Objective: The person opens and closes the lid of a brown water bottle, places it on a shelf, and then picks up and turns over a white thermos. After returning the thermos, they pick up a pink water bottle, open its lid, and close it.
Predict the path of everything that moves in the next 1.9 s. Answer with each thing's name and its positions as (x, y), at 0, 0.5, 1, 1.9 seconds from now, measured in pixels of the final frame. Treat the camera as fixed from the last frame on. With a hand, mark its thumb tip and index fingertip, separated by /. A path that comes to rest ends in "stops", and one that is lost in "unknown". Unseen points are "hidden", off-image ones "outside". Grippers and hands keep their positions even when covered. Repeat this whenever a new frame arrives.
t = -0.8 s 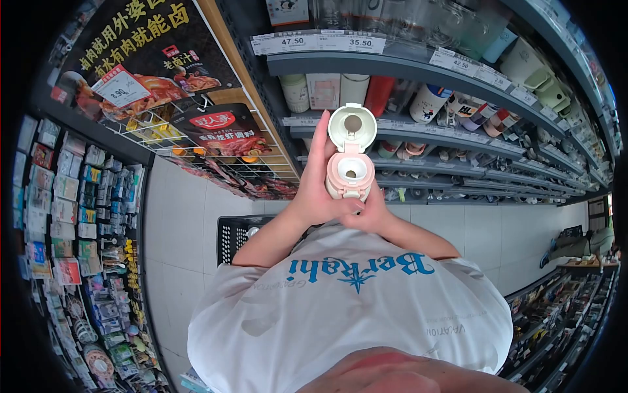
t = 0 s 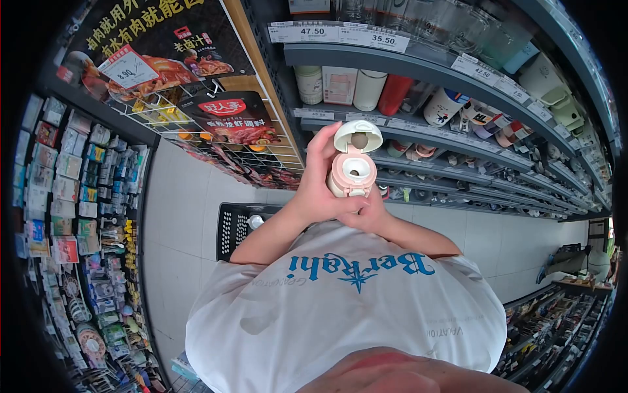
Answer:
left hand: (367, 207)/(333, 123) (371, 200)/(344, 134) (367, 192)/(364, 157) (370, 192)/(365, 162)

